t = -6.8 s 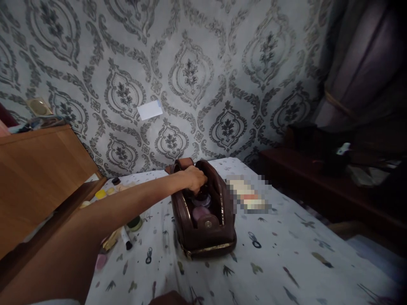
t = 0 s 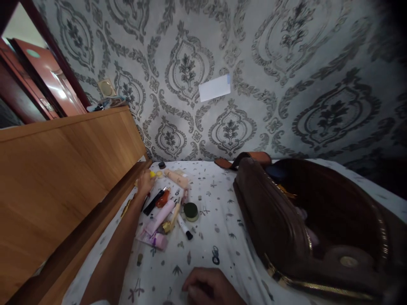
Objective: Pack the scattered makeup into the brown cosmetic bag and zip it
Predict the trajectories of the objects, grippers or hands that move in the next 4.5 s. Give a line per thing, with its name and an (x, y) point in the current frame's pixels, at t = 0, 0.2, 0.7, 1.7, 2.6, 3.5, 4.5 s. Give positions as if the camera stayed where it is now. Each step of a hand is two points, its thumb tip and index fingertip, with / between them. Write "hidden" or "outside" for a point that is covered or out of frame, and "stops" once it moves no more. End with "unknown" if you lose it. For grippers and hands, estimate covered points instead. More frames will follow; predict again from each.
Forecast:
small jar with yellow lid: (153, 175) (166, 182) (218, 250) (219, 259) hidden (303, 203) (307, 211)
left hand: (155, 176)/(153, 173) (163, 179)/(163, 182) (220, 262)/(221, 236) (214, 267)/(218, 243) unknown

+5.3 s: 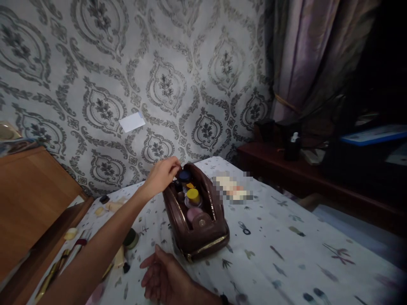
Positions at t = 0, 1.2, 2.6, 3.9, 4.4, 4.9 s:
round jar with dark green lid: (130, 239) (130, 239) (135, 252) (173, 191) (195, 201) (198, 207)
left hand: (177, 168)/(181, 169) (139, 254)/(146, 252) (135, 257)/(134, 240) (175, 196)/(174, 179) (188, 205)/(198, 196) (189, 206)/(196, 203)
right hand: (156, 237)/(141, 266) (146, 247)/(141, 264) (155, 249)/(146, 254) (152, 248)/(143, 261) stops

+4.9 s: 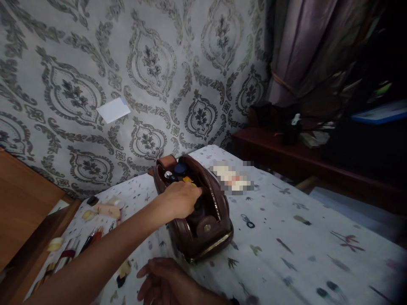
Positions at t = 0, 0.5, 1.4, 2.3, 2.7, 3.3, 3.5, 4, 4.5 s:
slim beige tube with silver cap: (124, 269) (124, 269) hidden (123, 266) (129, 269) (138, 272) (138, 274) (133, 268) (127, 259)
left hand: (188, 204)/(196, 200) (188, 207)/(195, 198) (119, 253)/(123, 248) (111, 261)/(120, 255) (116, 266)/(125, 254) (135, 280)/(139, 270) (127, 285)/(130, 279) (109, 271)/(114, 273) (95, 263)/(102, 250)
right hand: (149, 259)/(140, 277) (150, 261)/(138, 278) (139, 268)/(135, 276) (138, 272)/(135, 278) (137, 275)/(134, 279) (140, 268)/(139, 267) (144, 262)/(142, 264) (154, 251)/(147, 264) (160, 242)/(145, 267)

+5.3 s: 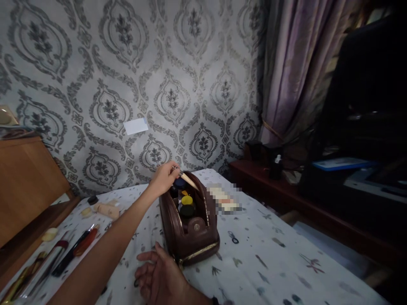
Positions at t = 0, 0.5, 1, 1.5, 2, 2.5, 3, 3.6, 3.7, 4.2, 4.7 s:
slim beige tube with silver cap: (187, 179) (190, 186) stops
left hand: (178, 170)/(181, 171) (185, 179)/(187, 180) (190, 181)/(189, 182) (186, 178)/(187, 181) (189, 181)/(189, 182) (191, 184)/(192, 184) (188, 177)/(185, 177) (137, 224)/(142, 227) (134, 236)/(138, 237) (128, 246)/(131, 244) (94, 247)/(95, 250)
right hand: (156, 239)/(140, 257) (155, 238)/(139, 258) (152, 237)/(139, 259) (153, 238)/(139, 260) (152, 236)/(138, 259) (152, 237)/(138, 260) (153, 240)/(139, 259) (147, 242)/(137, 257) stops

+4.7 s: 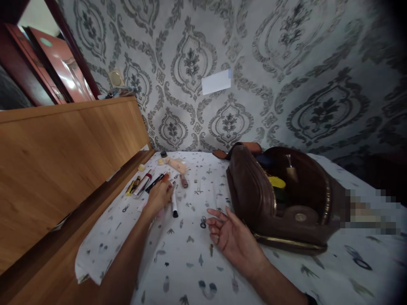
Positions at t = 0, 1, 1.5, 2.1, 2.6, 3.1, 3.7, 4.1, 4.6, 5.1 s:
white tube with black cap: (174, 203) (185, 201) (183, 205) stops
black tube with silver pump: (155, 183) (155, 183) (155, 183) (156, 180) (156, 178) (207, 202) (200, 210) (209, 208) (209, 198) (208, 199)
left hand: (172, 188)/(172, 191) (193, 212)/(194, 206) unknown
right hand: (220, 204)/(211, 211) (212, 215)/(205, 210) (215, 214)/(207, 215) (213, 213)/(206, 215) (213, 213)/(206, 215) (211, 222)/(199, 211) (221, 220)/(212, 217) (221, 214)/(220, 219) (224, 205)/(221, 219) (223, 208)/(219, 217)

